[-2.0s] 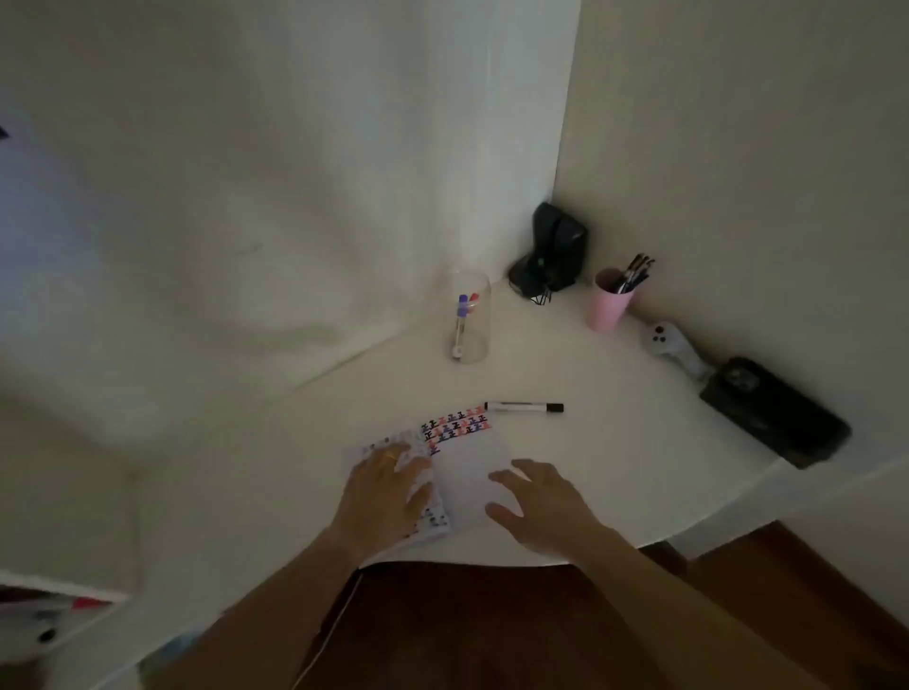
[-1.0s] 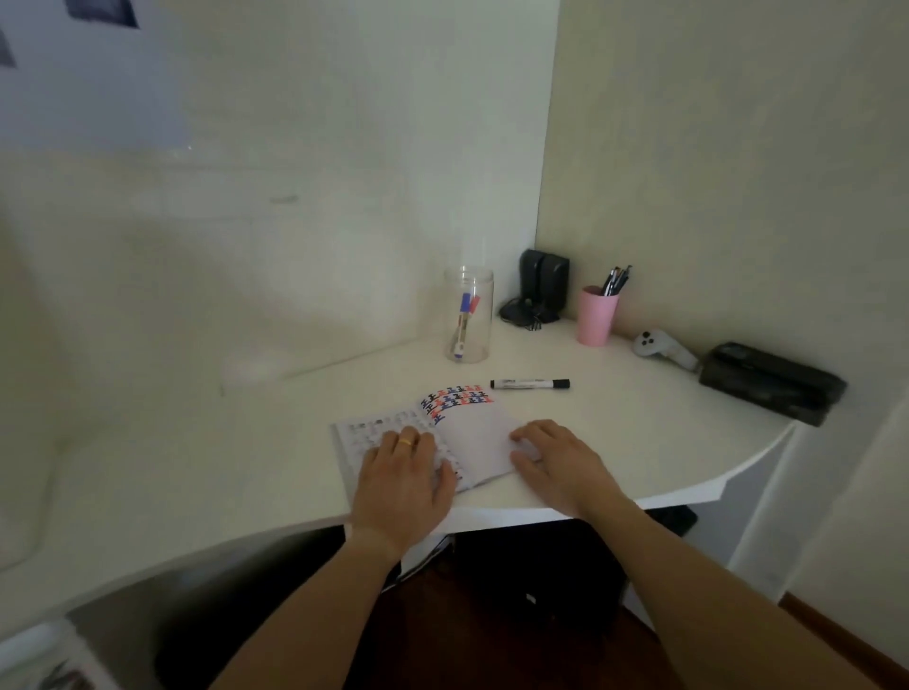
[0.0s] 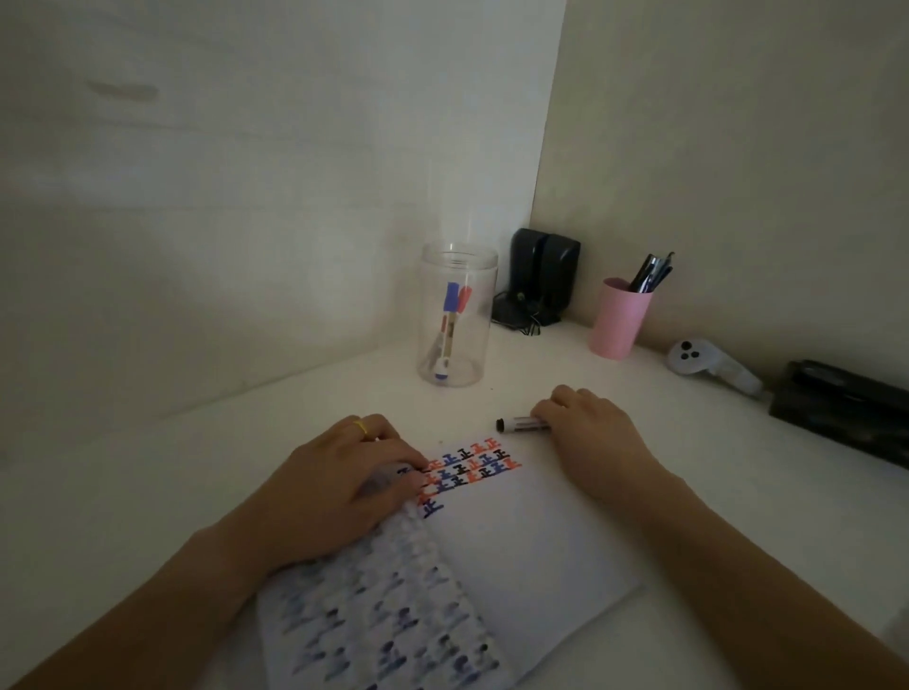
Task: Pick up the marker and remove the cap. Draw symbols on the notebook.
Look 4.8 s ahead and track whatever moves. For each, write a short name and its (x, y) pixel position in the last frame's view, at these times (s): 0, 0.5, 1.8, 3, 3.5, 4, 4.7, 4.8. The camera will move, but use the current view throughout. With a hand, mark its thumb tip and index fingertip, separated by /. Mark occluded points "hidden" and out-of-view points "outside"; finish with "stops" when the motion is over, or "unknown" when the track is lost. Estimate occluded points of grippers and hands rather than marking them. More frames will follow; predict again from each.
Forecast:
white whiteboard marker with black end: (531, 423) (455, 394) (486, 400) (518, 433) (511, 439) stops
black marker cap: (557, 437) (491, 456) hidden (402, 477) stops
left hand: (421, 472)/(431, 464) (424, 462)/(430, 458) (433, 424)/(414, 477) (419, 482)/(423, 474) stops
right hand: (556, 420)/(534, 407) (456, 393)/(433, 399) (450, 401)/(438, 424) (469, 468)/(471, 470) (466, 475)/(467, 476) (471, 475)/(472, 477) (464, 478)/(467, 478) (465, 481)/(465, 482)

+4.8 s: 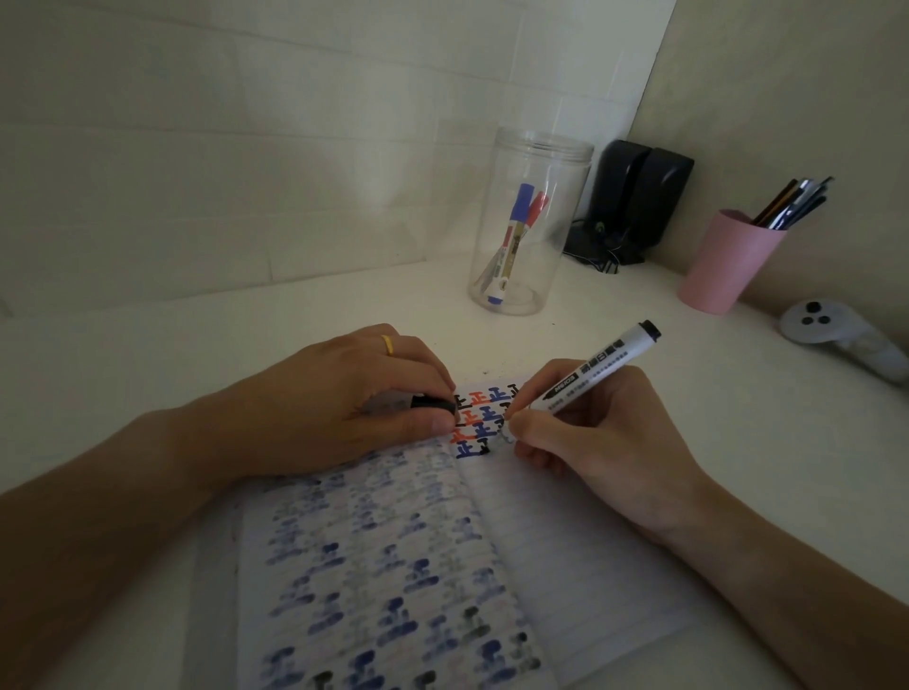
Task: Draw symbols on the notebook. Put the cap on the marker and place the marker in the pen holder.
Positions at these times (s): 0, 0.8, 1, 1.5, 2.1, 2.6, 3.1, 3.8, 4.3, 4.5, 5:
white whiteboard marker with black end: (579, 380) (581, 305) (555, 305) (555, 303) (525, 322) (507, 361) (536, 402) (512, 317) (595, 147) (611, 47) (530, 208)
black marker cap: (433, 404) (432, 395) (404, 329) (410, 310) (423, 314) (442, 349) (496, 406) (592, 273) (680, 108) (682, 4) (565, 123)
left hand: (453, 413)/(461, 408) (461, 398)/(462, 394) (425, 329)/(436, 320) (406, 325)/(410, 294) (420, 329)/(426, 300) (441, 363)/(446, 335) (463, 410)/(480, 360) (468, 363)/(466, 326) (430, 322)/(427, 304) (429, 325)/(427, 304) (428, 327)/(428, 311)
right hand: (511, 421)/(513, 421) (549, 291)/(534, 280) (552, 290)/(525, 277) (568, 305)/(537, 297) (539, 327)/(518, 314) (516, 360)/(483, 357) (455, 402)/(529, 429) (560, 297)/(536, 279) (636, 133)/(705, 96) (655, 26)/outside (566, 124)/(569, 104)

